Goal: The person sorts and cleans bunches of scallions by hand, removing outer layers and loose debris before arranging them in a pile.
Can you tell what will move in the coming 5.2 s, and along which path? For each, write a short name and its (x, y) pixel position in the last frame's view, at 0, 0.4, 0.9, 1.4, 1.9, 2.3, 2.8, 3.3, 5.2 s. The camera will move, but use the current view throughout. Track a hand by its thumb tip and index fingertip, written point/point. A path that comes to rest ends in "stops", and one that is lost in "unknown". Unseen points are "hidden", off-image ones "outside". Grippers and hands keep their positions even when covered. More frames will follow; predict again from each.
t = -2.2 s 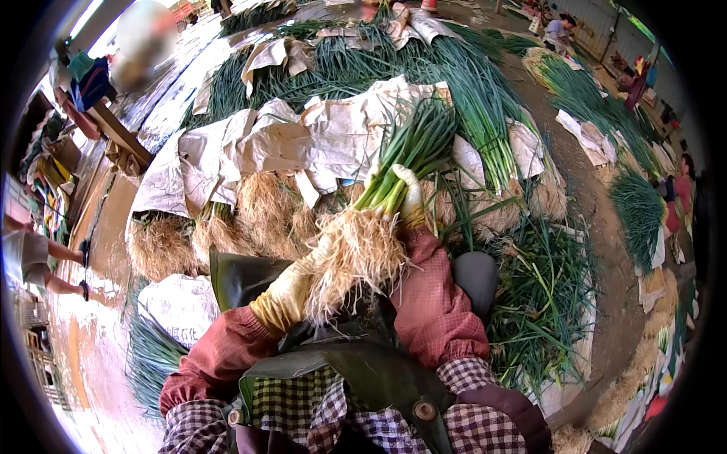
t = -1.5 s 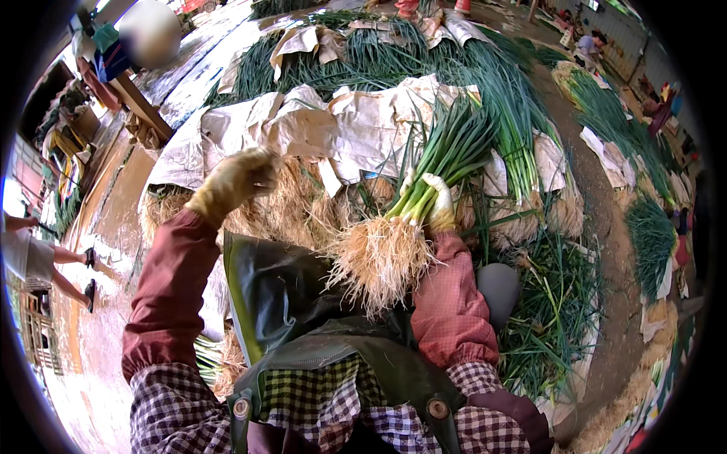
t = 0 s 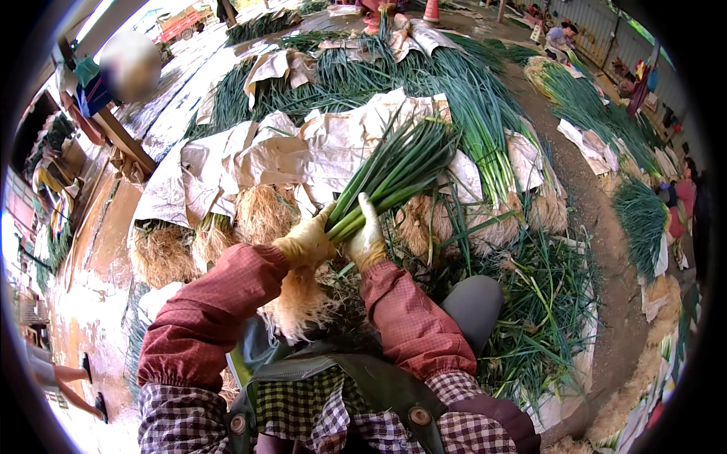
thick bunch of cleaned scallions: (354, 213) (269, 207) (54, 299) (196, 393) (156, 356) stops
large stained white sack: (335, 142) (335, 142) (335, 142) (335, 142) (335, 142) (335, 142) (335, 142) (335, 142) (212, 148)
left hand: (331, 252)/(332, 203) (184, 229)/(209, 195) (69, 330)/(46, 310) (216, 393)/(204, 406) (158, 333)/(154, 329) (360, 307)/(379, 281) (406, 295)/(419, 274) (395, 247)/(387, 207) (222, 172)/(212, 178)
right hand: (370, 193)/(356, 194) (434, 195)/(425, 192) (434, 209)/(427, 212) (405, 217)/(396, 220) (366, 212)/(360, 213) (359, 265)/(356, 253) (456, 212)/(463, 189) (434, 172)/(425, 163) (232, 186)/(225, 186)

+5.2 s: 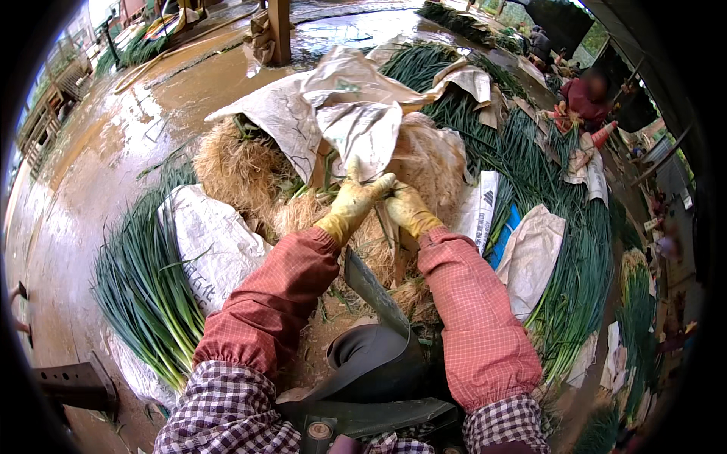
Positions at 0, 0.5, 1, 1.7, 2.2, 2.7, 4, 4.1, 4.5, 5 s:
large stained white sack: (381, 131) (335, 137) (321, 133) (374, 150) stops
loose fanned bunch of scallions: hidden hidden hidden (532, 311) (525, 312) (524, 295) (490, 290) (489, 292) (486, 290) (486, 304)
left hand: (389, 180)/(360, 164) (295, 89)/(291, 83) (247, 161)/(246, 150) (489, 284)/(496, 280) (488, 308)/(489, 304) (492, 311)/(496, 308) (459, 308)/(462, 314) (458, 309)/(460, 317) (453, 303)/(453, 314) (450, 324)/(446, 332)
right hand: (381, 199)/(371, 189) (452, 300)/(460, 285) (438, 309)/(454, 290) (478, 370)/(486, 368) (486, 333)/(497, 333) (509, 349)/(520, 340) (469, 319)/(466, 314) (463, 323)/(462, 317) (500, 337)/(497, 330) (468, 313)/(463, 314)

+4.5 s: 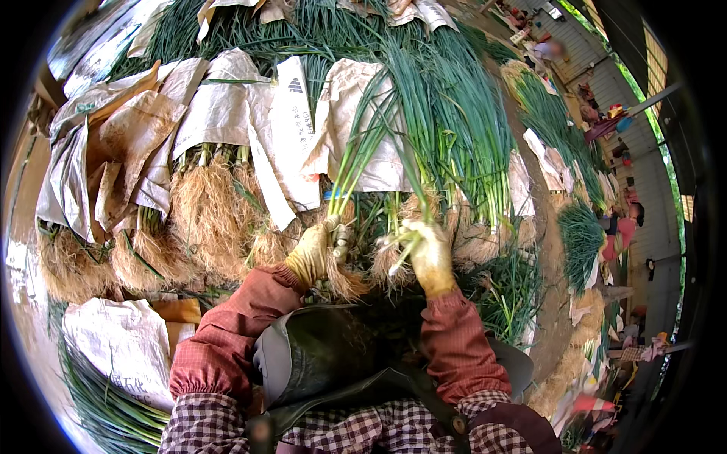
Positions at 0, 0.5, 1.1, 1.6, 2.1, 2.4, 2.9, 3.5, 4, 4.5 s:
loose fanned bunch of scallions: (344, 187) (360, 201) (340, 185) (340, 192) (344, 203) (350, 194) (362, 180) (558, 259) (393, 209) (403, 258)
left hand: (329, 216)/(336, 229) (342, 241)/(343, 252) (335, 224)/(343, 231) (333, 233)/(336, 240) (336, 240)/(336, 242) (333, 246)/(332, 252) (340, 223)/(342, 231) (407, 281)/(419, 290) (360, 247)/(360, 250) (393, 305)/(393, 291)
right hand: (408, 224)/(399, 218) (358, 212)/(354, 216) (352, 202)/(341, 203) (352, 201)/(344, 204) (337, 297)/(347, 300) (362, 212)/(356, 219) (427, 200)/(441, 191) (503, 177)/(500, 177) (390, 254)/(391, 253) (384, 246)/(379, 245)

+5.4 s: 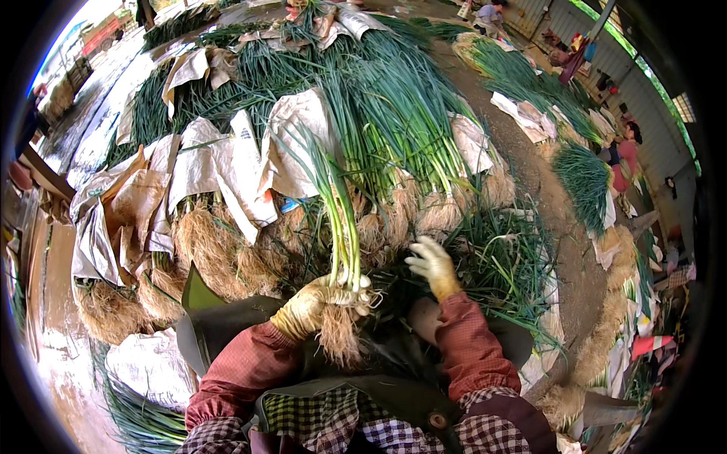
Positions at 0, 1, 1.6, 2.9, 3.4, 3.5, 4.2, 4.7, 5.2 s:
loose fanned bunch of scallions: (344, 233) (342, 245) (288, 222) (322, 238) (324, 234) (334, 235) (326, 239) (326, 237) (322, 234)
left hand: (355, 292)/(367, 283) (362, 328)/(366, 321) (326, 259)/(325, 257) (340, 287)/(339, 278) (350, 287)/(344, 274) (356, 287)/(350, 275) (350, 292)/(347, 278) (347, 290)/(345, 283) (334, 296)/(338, 279)
right hand: (428, 246)/(423, 242) (334, 176)/(340, 157) (350, 222)/(356, 224) (349, 249)/(351, 249) (366, 248)/(373, 257) (353, 251)/(360, 250) (367, 248)/(365, 252) (373, 197)/(384, 186) (324, 261)/(329, 262)

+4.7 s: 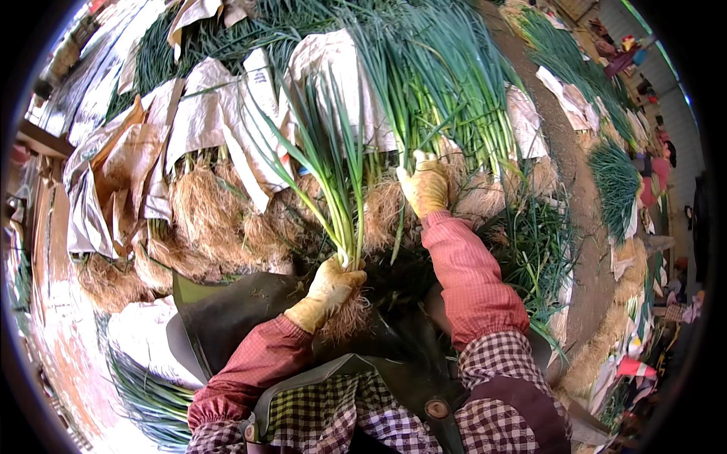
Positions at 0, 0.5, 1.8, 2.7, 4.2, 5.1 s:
loose fanned bunch of scallions: (343, 210) (339, 205) (315, 196) (328, 206) (326, 207) (310, 198)
left hand: (364, 276)/(362, 265) (347, 274)/(352, 255) (348, 251)/(351, 236) (354, 257)/(351, 248) (347, 247)/(347, 247) (343, 245)/(340, 230)
right hand: (402, 166)/(417, 154) (340, 242)/(346, 241) (397, 192)/(400, 194) (366, 228)/(370, 229) (360, 320)/(362, 313) (353, 219)/(353, 219)

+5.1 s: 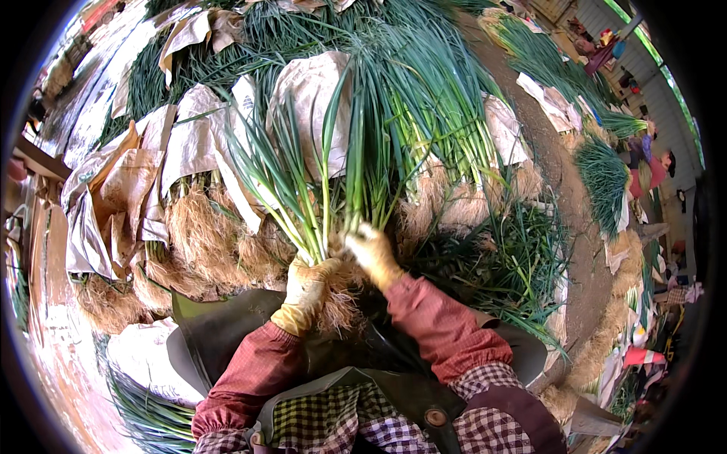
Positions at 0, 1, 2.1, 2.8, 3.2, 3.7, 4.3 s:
loose fanned bunch of scallions: (304, 216) (325, 223) (320, 224) (309, 212) (312, 223) stops
left hand: (338, 259)/(334, 246) (346, 277)/(344, 269) (345, 271)/(348, 267) (326, 256)/(329, 257) (328, 258)/(330, 263) (336, 269)/(337, 263) (332, 268)/(330, 264)
right hand: (346, 235)/(347, 235) (387, 176)/(397, 184) (386, 208)/(399, 200) (401, 329)/(404, 323) (339, 293)/(339, 288) (358, 238)/(357, 239) (345, 277)/(349, 281)

